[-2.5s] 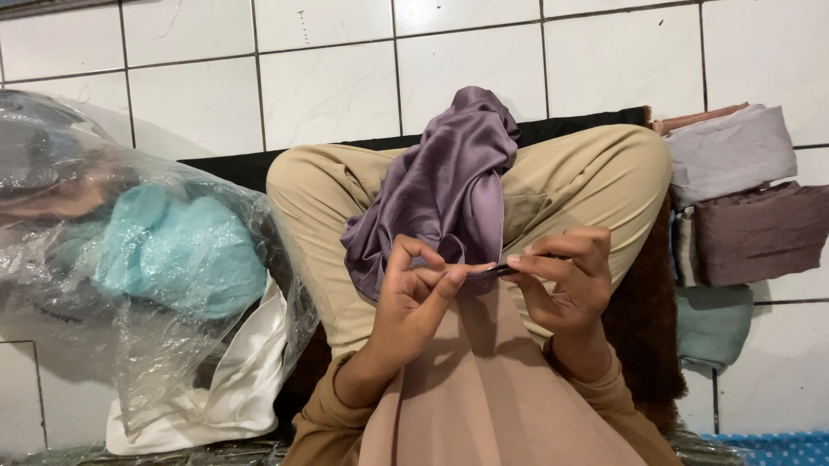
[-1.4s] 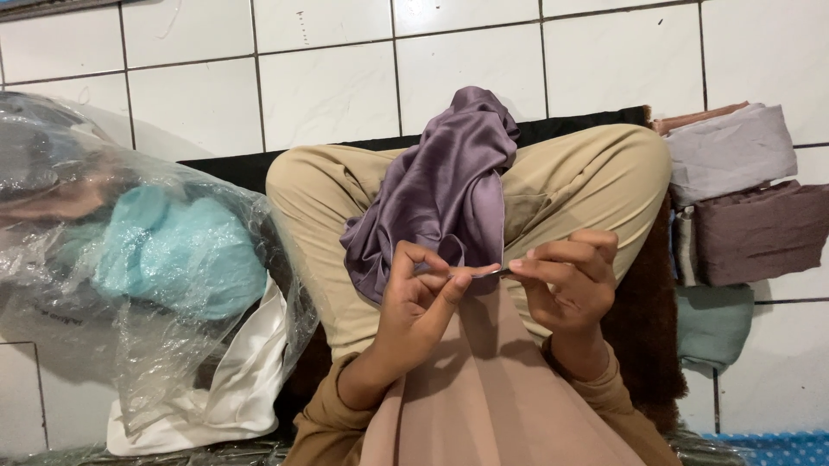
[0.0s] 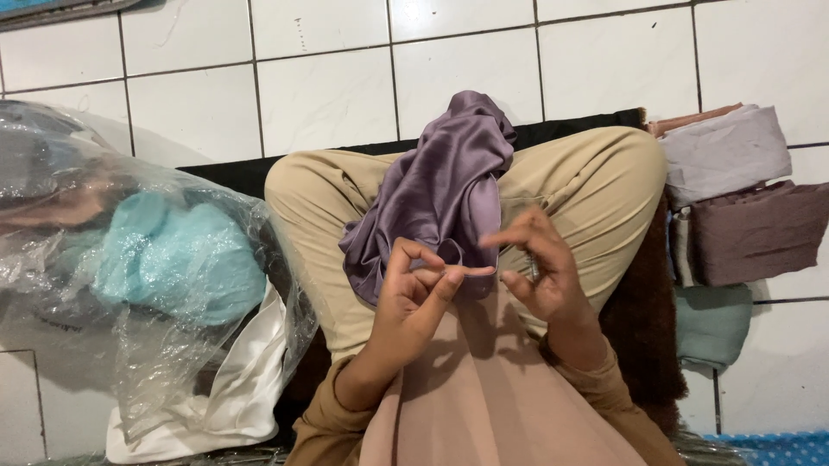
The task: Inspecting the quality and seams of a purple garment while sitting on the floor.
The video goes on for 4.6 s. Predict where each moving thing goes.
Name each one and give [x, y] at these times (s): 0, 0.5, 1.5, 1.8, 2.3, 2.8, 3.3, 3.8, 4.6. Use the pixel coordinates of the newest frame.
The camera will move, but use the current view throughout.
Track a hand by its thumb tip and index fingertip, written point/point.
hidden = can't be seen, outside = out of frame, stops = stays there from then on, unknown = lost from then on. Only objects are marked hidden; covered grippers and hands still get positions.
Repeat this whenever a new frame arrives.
small black thread snips: [532, 269] [524, 273] [504, 272] [502, 271] [505, 270] [506, 270] [506, 273] stops
left hand: [454, 274]/[437, 263] [478, 273]/[480, 255] [462, 278]/[434, 279] [463, 280]/[436, 281] [465, 279]/[439, 281] [464, 277]/[439, 278] [463, 280]/[441, 274] stops
right hand: [501, 274]/[489, 240] [489, 264]/[488, 266] [498, 275]/[506, 258] [499, 271]/[505, 258] [502, 268]/[506, 260] [502, 267]/[508, 260] [505, 270]/[509, 262] stops

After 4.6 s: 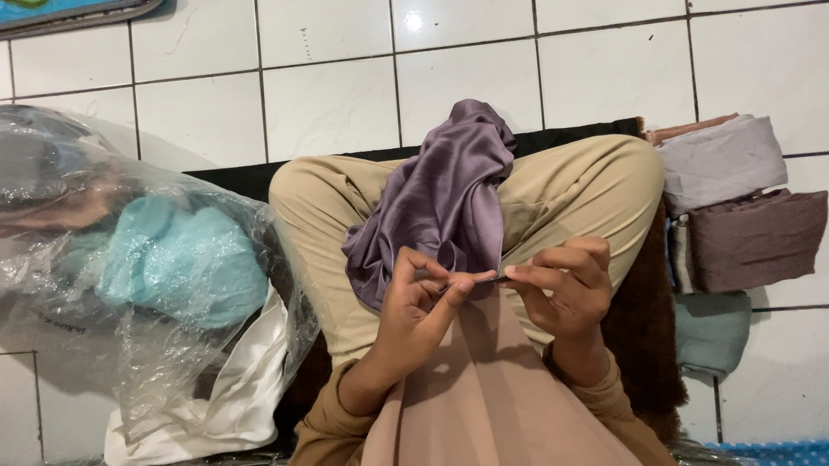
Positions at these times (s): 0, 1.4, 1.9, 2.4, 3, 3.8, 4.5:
small black thread snips: [503, 278] [520, 275] [524, 276] [520, 274] [495, 268] stops
left hand: [466, 283]/[443, 274] [447, 270]/[430, 265] [475, 276]/[480, 270] [461, 271]/[450, 283] [461, 273]/[443, 283] stops
right hand: [501, 275]/[506, 270] [490, 274]/[484, 272] [489, 270]/[490, 273] [486, 269]/[495, 251] [493, 270]/[501, 257] [497, 262]/[506, 262] [504, 266]/[510, 262]

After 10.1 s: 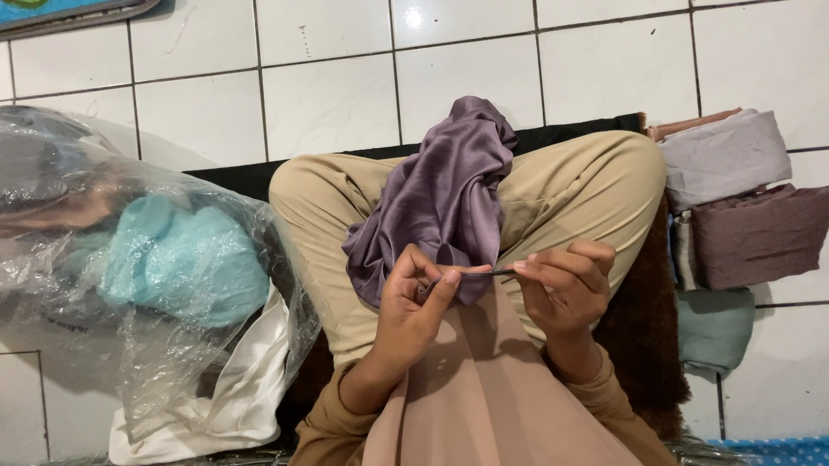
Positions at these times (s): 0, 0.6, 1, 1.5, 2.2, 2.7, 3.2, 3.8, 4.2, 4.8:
left hand: [454, 274]/[442, 284] [455, 277]/[440, 287] [462, 283]/[446, 295] [463, 281]/[449, 295] [467, 284]/[452, 297] [467, 285]/[452, 296] [466, 283]/[450, 292] [446, 274]/[435, 283] stops
right hand: [511, 257]/[513, 267] [504, 265]/[510, 269] [504, 257]/[509, 266] [506, 262]/[510, 269] [503, 261]/[508, 270] [503, 261]/[509, 269] [504, 277]/[503, 239] [495, 274]/[501, 256] [510, 273]/[517, 261] [511, 270]/[516, 263]

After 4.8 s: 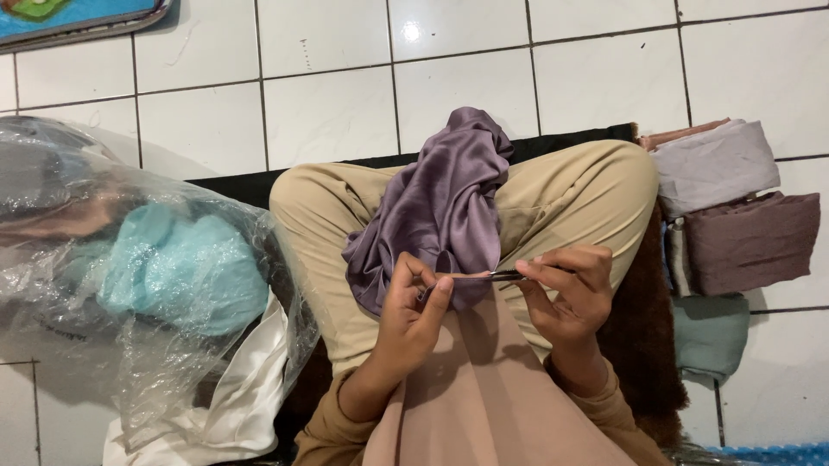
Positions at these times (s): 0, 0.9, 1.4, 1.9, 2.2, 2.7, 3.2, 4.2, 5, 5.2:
left hand: [446, 282]/[434, 290] [451, 282]/[438, 290] [452, 283]/[439, 293] [454, 283]/[440, 296] [461, 287]/[446, 295] [456, 284]/[443, 296] [461, 285]/[447, 292] [453, 286]/[451, 283] [457, 290]/[475, 275] [457, 289]/[476, 275]

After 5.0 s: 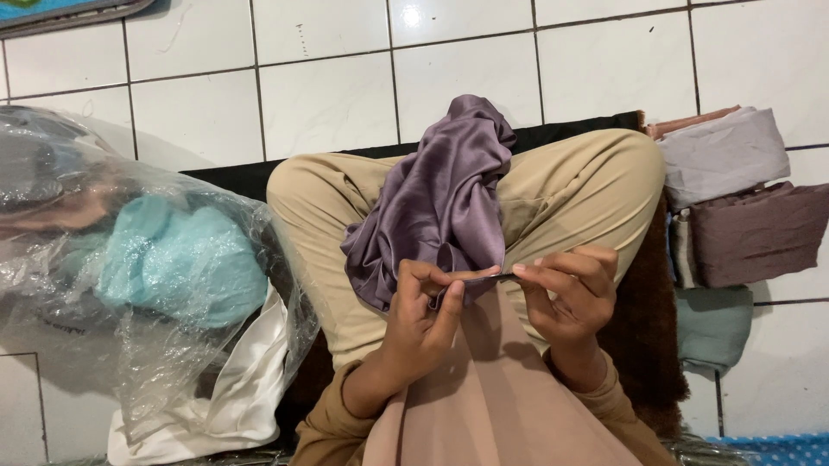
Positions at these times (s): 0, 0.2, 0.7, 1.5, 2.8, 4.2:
left hand: [459, 288]/[477, 272] [458, 287]/[478, 272] [461, 283]/[451, 281] [464, 287]/[455, 284] [464, 288]/[463, 279] [466, 287]/[470, 272]

